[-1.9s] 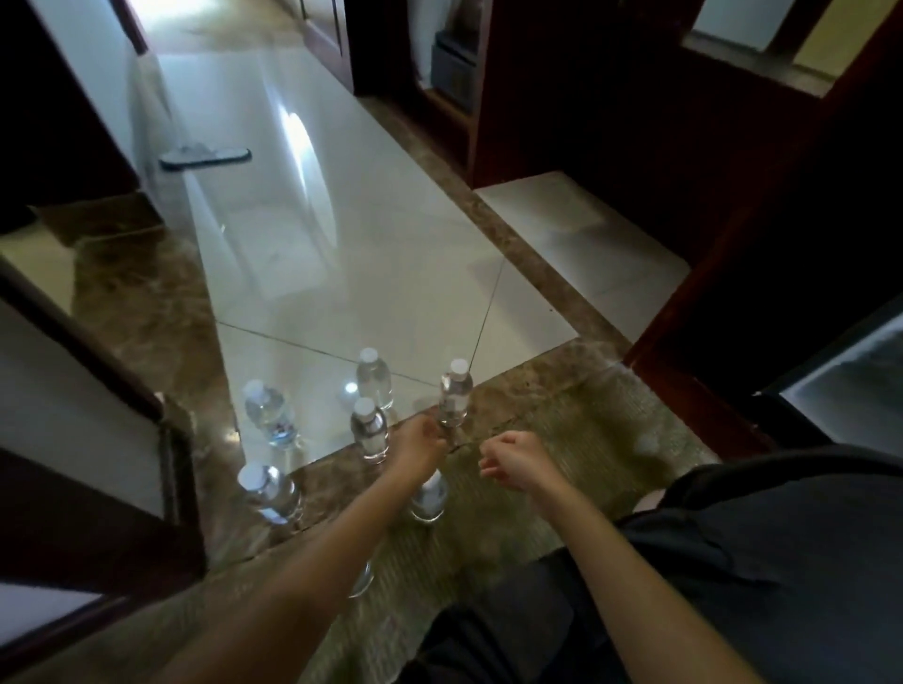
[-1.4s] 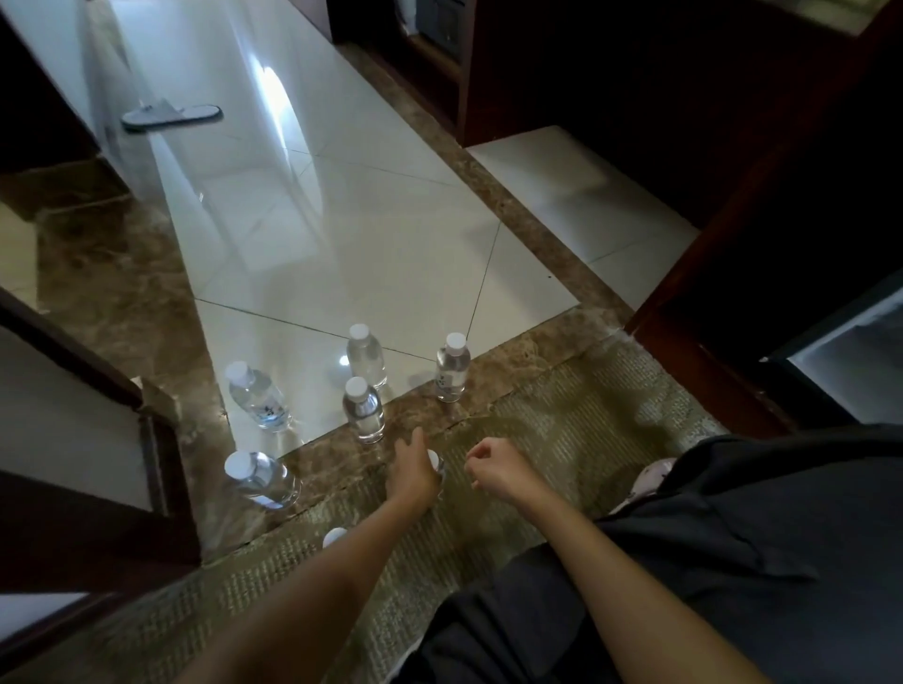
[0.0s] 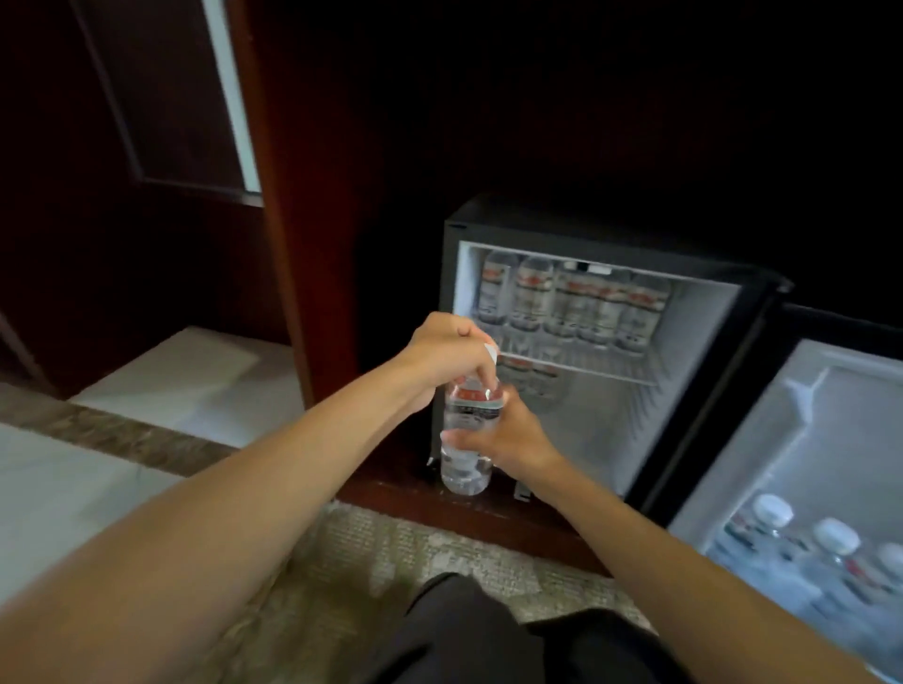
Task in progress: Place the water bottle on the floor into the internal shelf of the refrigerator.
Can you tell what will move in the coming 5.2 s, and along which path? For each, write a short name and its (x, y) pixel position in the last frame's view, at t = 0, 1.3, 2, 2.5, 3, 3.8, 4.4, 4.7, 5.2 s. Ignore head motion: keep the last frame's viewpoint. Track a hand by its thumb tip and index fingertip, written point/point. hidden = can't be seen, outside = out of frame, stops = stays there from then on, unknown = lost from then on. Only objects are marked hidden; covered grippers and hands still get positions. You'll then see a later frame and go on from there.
clear water bottle with white cap: (470, 423) (581, 382) (572, 383) stops
clear water bottle with white cap: outside outside outside outside outside outside outside (163, 651) (489, 437)
left hand: (495, 384)/(502, 360) (520, 396)/(525, 382) (483, 396)/(483, 385) (167, 480)/(192, 475) outside outside outside (193, 564)/(195, 549) (492, 384)/(511, 380)
right hand: (438, 434)/(464, 397) (559, 394)/(576, 374) (518, 403)/(531, 380) (222, 447)/(209, 443) outside outside outside (127, 681)/(172, 546) (469, 453)/(468, 401)

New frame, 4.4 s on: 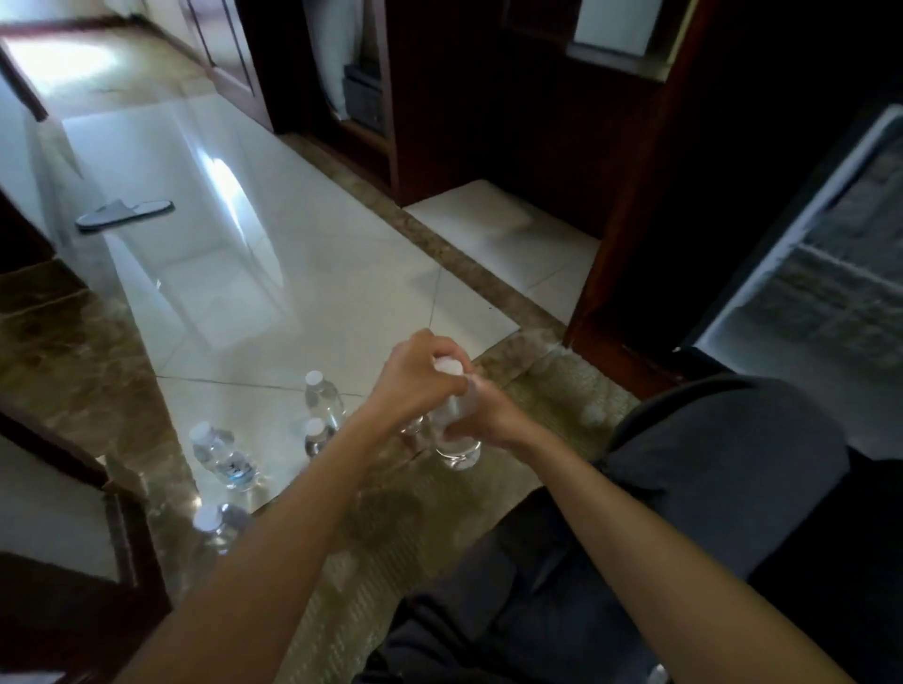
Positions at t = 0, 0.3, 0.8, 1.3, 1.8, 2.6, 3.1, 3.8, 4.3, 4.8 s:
clear water bottle with white cap: (454, 415) (616, 293) (868, 287) (875, 364) outside outside outside stops
left hand: (468, 381)/(475, 370) (636, 258)/(655, 242) (899, 241)/outside (823, 321)/(847, 314) (808, 331)/(820, 330) unknown
right hand: (437, 428)/(433, 389) (571, 309)/(582, 264) (815, 306)/(830, 265) (848, 357)/(875, 350) outside unknown

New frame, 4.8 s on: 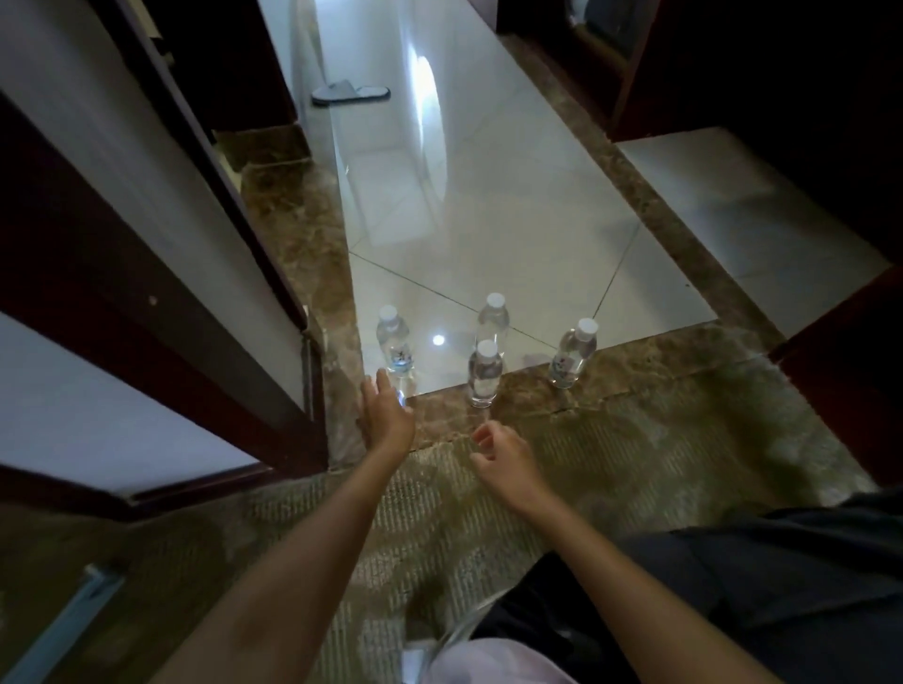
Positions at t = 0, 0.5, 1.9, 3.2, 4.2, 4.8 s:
clear water bottle with white cap: (388, 408) (400, 424) outside outside outside outside
left hand: (406, 398)/(385, 371) (421, 414)/(418, 412) outside outside outside (613, 347)/(608, 340)
right hand: (474, 449)/(472, 438) (504, 469)/(502, 457) outside outside outside (685, 334)/(669, 333)

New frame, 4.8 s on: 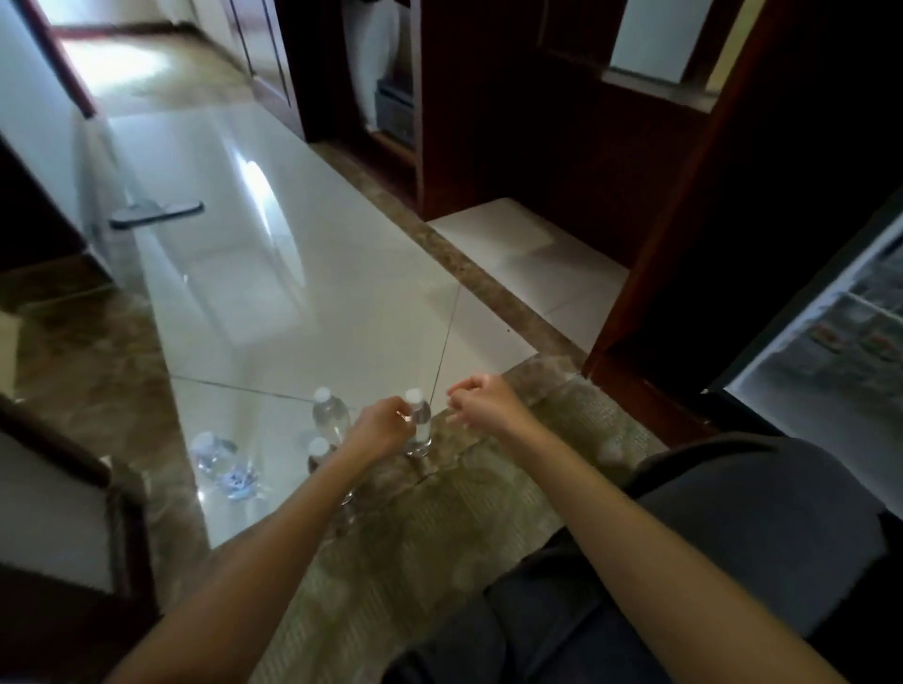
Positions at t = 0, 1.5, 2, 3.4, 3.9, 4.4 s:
clear water bottle with white cap: (326, 464) (455, 432) (732, 347) (872, 361) stops
left hand: (411, 421)/(411, 414) (466, 406)/(467, 404) (739, 332)/(762, 332) (814, 366)/(819, 345) (830, 368)/(831, 334) (730, 273)/(723, 248)
right hand: (452, 399)/(443, 399) (484, 457)/(482, 427) (691, 385)/(677, 336) (826, 371)/(863, 354) (838, 389)/(864, 378) (781, 297)/(775, 298)

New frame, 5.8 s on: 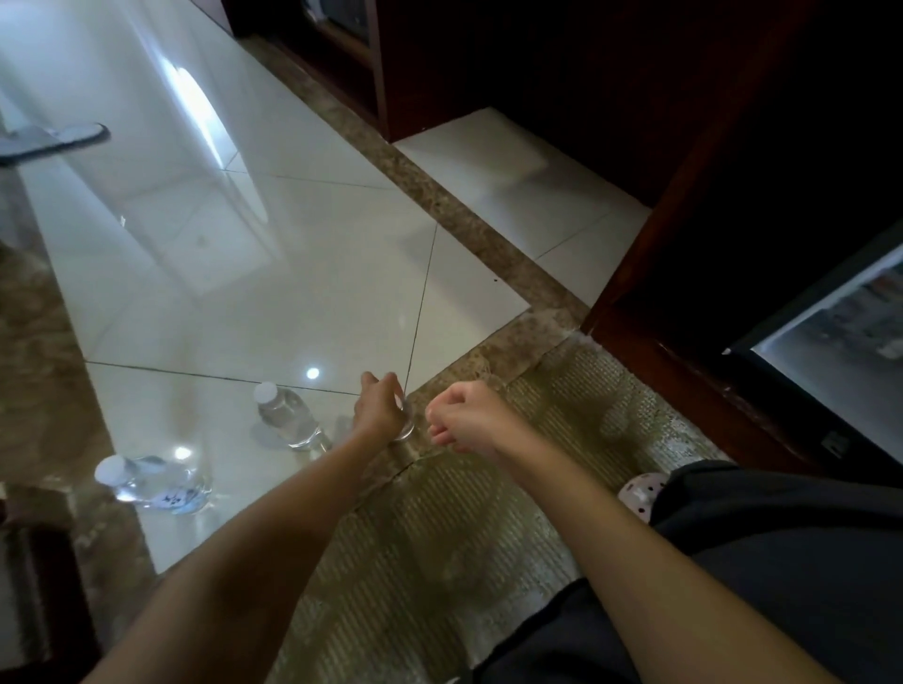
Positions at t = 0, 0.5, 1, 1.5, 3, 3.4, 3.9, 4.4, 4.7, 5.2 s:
clear water bottle with white cap: (397, 416) (427, 439) (717, 380) outside outside outside stops
left hand: (405, 405)/(399, 396) (436, 412)/(452, 399) (720, 322)/(791, 337) outside outside (886, 256)/outside (492, 309)/(492, 266) (357, 461)/(335, 432) (270, 426)/(249, 382) (302, 412)/(300, 400)
right hand: (431, 409)/(423, 410) (486, 423)/(483, 420) (672, 424)/(659, 352) outside outside outside (628, 318)/(608, 327) (428, 440)/(422, 454) (397, 442)/(394, 449) (406, 438)/(400, 441)

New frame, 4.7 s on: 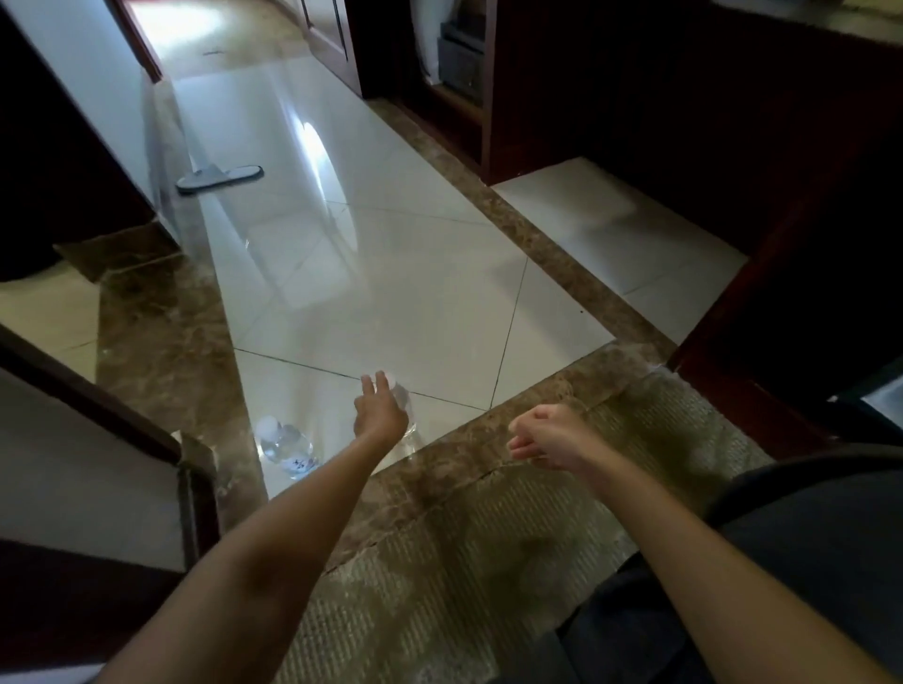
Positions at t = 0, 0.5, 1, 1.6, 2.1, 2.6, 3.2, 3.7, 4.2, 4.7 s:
clear water bottle with white cap: (399, 412) (403, 408) (523, 400) outside outside outside outside outside outside hidden
left hand: (392, 408)/(378, 370) (414, 403)/(412, 394) (533, 362)/(530, 357) outside outside outside outside outside (768, 276)/(774, 282) (422, 446)/(432, 442)
right hand: (513, 426)/(507, 433) (519, 425)/(512, 428) (553, 434)/(555, 413) (867, 383)/(886, 325) outside outside outside outside outside (494, 446)/(493, 433)

